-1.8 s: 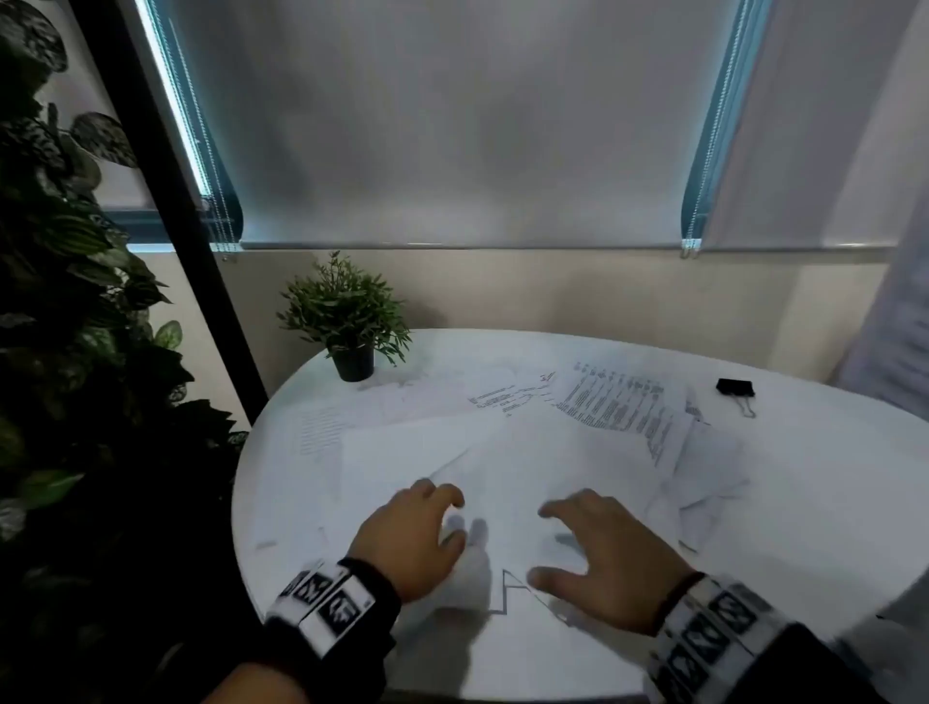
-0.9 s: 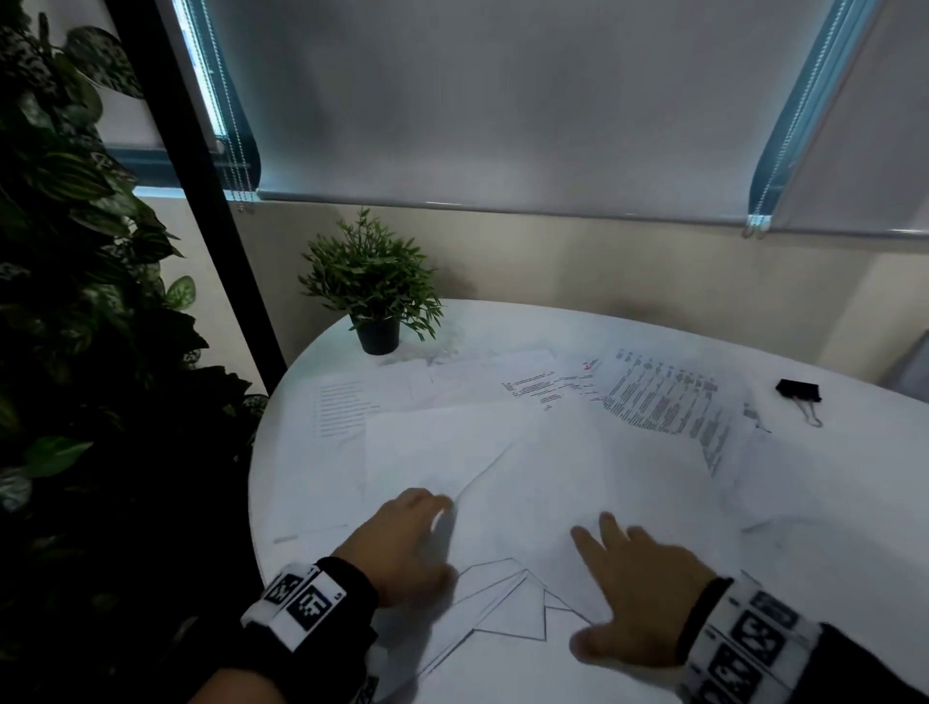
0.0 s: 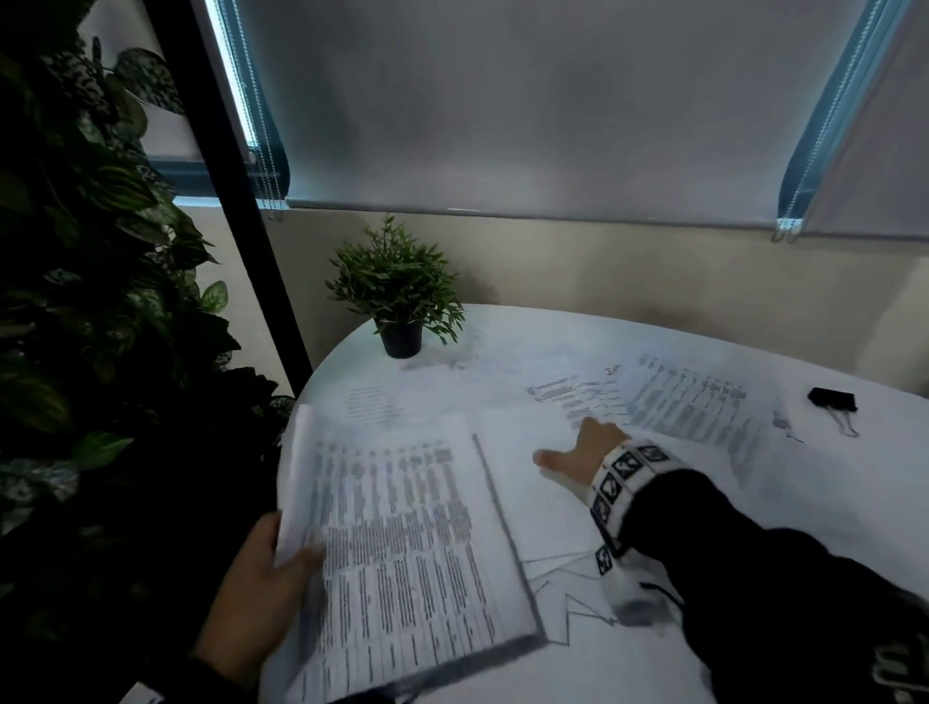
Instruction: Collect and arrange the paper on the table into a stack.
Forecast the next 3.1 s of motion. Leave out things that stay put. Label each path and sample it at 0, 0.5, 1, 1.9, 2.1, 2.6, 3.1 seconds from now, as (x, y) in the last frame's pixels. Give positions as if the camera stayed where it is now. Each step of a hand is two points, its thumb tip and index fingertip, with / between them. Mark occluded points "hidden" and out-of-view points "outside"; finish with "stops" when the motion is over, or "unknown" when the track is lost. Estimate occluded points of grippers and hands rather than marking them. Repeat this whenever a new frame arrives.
sheet with printed table: (406, 552) (366, 581) hidden hidden hidden hidden hidden
sheet with a few title lines: (530, 472) (521, 449) (377, 609) (375, 624) hidden hidden hidden
sheet with printed table: hidden hidden (489, 438) (399, 452) (352, 595) (367, 587) hidden
sheet with printed table: hidden hidden hidden hidden (479, 465) (492, 457) (316, 593)
left hand: (324, 539)/(319, 523) (299, 611)/(316, 563) (313, 606)/(311, 568) (267, 544)/(315, 556) (282, 549)/(320, 571) (291, 583)/(246, 532) (216, 544)/(283, 544)
right hand: (535, 455)/(581, 426) (604, 384)/(600, 380) (389, 549)/(398, 517) (446, 603)/(426, 570) (395, 695)/(384, 684) (557, 453)/(580, 452) (399, 697)/(384, 677)

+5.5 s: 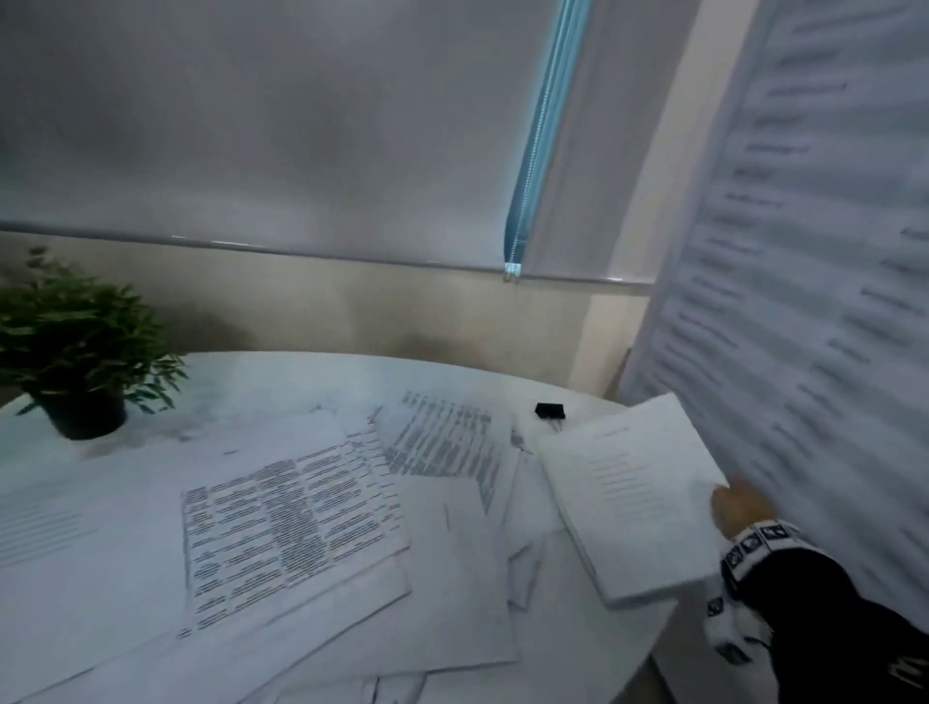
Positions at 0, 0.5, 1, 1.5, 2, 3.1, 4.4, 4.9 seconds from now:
contents list sheet: (73, 559) (73, 559) (73, 559) (73, 559) (49, 626) outside hidden hidden
sheet with printed table: (283, 530) (283, 530) (283, 530) (283, 530) (283, 530) (302, 391) outside hidden
sheet with printed table: hidden hidden hidden hidden hidden (261, 546) (348, 383) outside

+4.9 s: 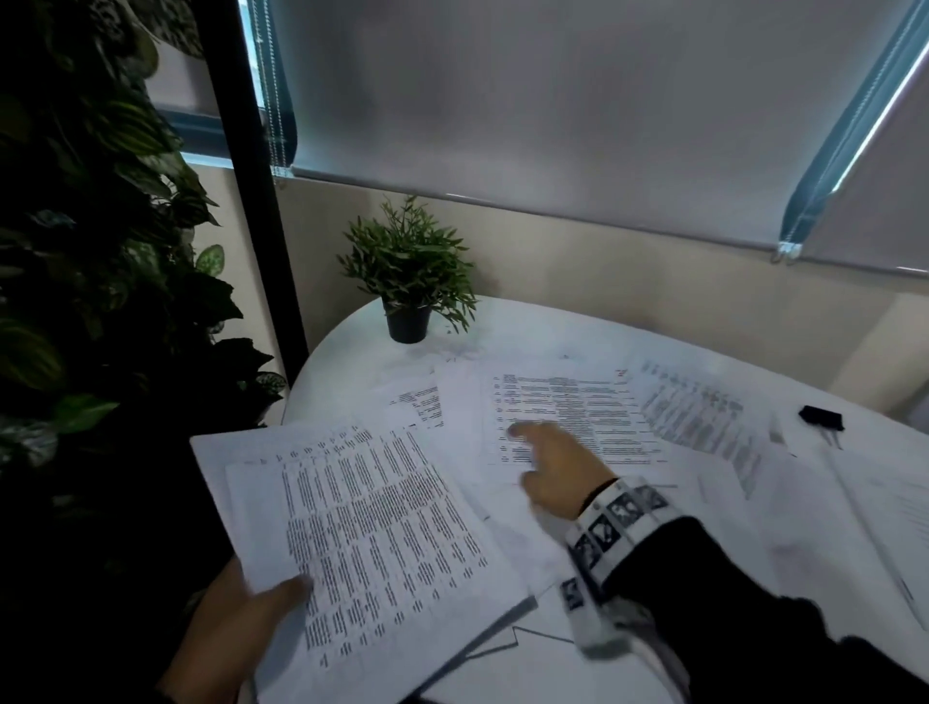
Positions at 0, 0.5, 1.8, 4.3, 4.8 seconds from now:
table sheet with red marks: (569, 421) (545, 413) (342, 529) hidden hidden
sheet with colorful chart: hidden (498, 431) (498, 431) hidden (891, 519)
left hand: (321, 570)/(283, 524) (312, 562)/(290, 527) (279, 542)/(256, 500) unknown
right hand: (520, 472)/(506, 431) (581, 438)/(569, 434) (546, 493)/(519, 438) unknown

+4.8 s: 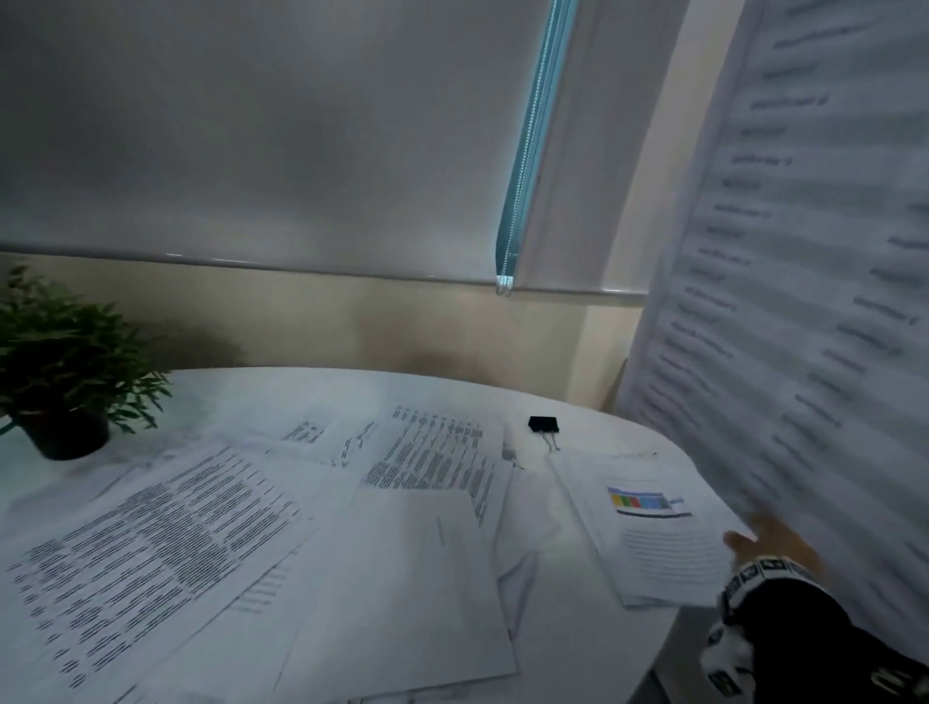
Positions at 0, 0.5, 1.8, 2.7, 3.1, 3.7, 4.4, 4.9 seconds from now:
sheet with printed table: (152, 559) (152, 559) outside outside outside outside hidden hidden
sheet with paragraph text: hidden hidden (242, 540) (242, 540) (242, 540) (322, 450) outside outside
mostly blank sheet: (406, 588) (406, 588) (406, 588) (406, 588) (406, 588) (406, 588) (406, 588) (479, 496)

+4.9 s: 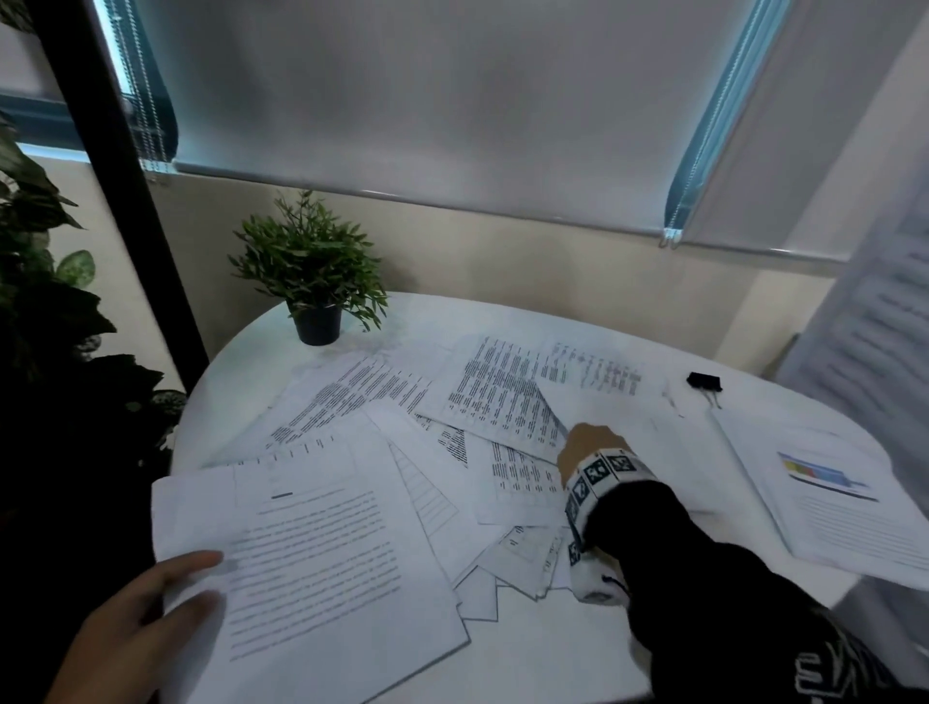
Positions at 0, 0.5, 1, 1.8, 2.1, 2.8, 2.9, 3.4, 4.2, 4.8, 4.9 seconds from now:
mostly blank sheet: (631, 435) (317, 576) (303, 564) hidden hidden hidden hidden hidden hidden hidden hidden
sheet with printed table: (501, 389) (501, 389) (504, 381) (315, 576) (302, 580) hidden hidden hidden hidden hidden hidden
sheet with printed table: hidden (612, 415) (612, 415) (579, 412) (438, 433) (277, 578) (274, 584) hidden hidden hidden hidden
sheet with printed table: hidden hidden hidden (513, 439) (513, 439) (549, 429) (545, 432) (254, 576) (195, 619) hidden hidden
form sheet with grid: (436, 494) (436, 494) (436, 494) (436, 494) (436, 494) (436, 494) (436, 494) (436, 494) (327, 482) (303, 406) (301, 432)
left hand: (225, 588)/(232, 562) (235, 588)/(223, 561) (229, 580)/(237, 553) (249, 594)/(228, 559) (259, 587)/(234, 549) (218, 590)/(178, 504) (219, 593)/(229, 539) (162, 612)/(159, 572) (140, 538)/(157, 514) (167, 521)/(162, 448) (185, 516)/(136, 440)
right hand: (568, 455)/(570, 462) (358, 557)/(343, 502) (542, 399)/(568, 395) (532, 458)/(547, 440) (467, 475)/(423, 448) (478, 477)/(499, 459) (491, 469)/(497, 453) (335, 490)/(371, 438) (406, 451)/(405, 444) (374, 446)/(397, 381) (365, 454)/(393, 388)

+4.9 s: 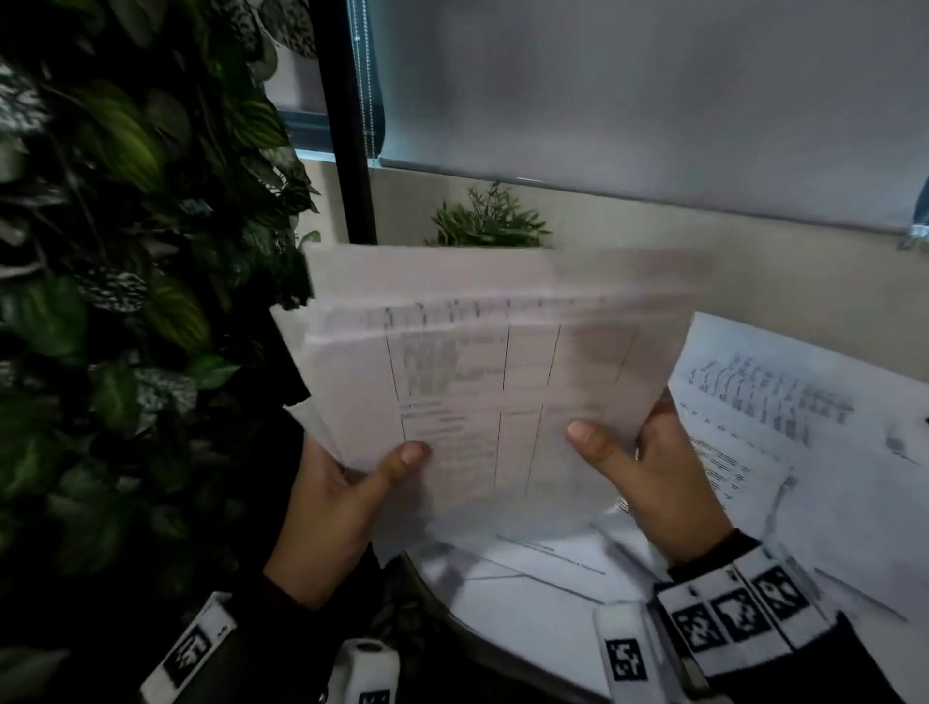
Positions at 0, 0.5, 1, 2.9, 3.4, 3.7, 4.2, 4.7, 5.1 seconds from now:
form sheet with grid: (486, 399) (482, 447) (478, 450) outside outside outside outside outside hidden
sheet with printed table: (530, 381) (530, 381) (530, 381) (530, 381) (530, 381) (530, 381) (506, 487) (454, 523) (456, 521)
sheet with printed table: (701, 465) (701, 465) (701, 465) (701, 465) (701, 465) (701, 465) (701, 465) (701, 465) (685, 373)
left hand: (418, 448)/(385, 380) (410, 458)/(399, 414) (418, 470)/(402, 428) unknown
right hand: (564, 427)/(590, 370) (575, 478)/(594, 427) (575, 511)/(572, 468) unknown

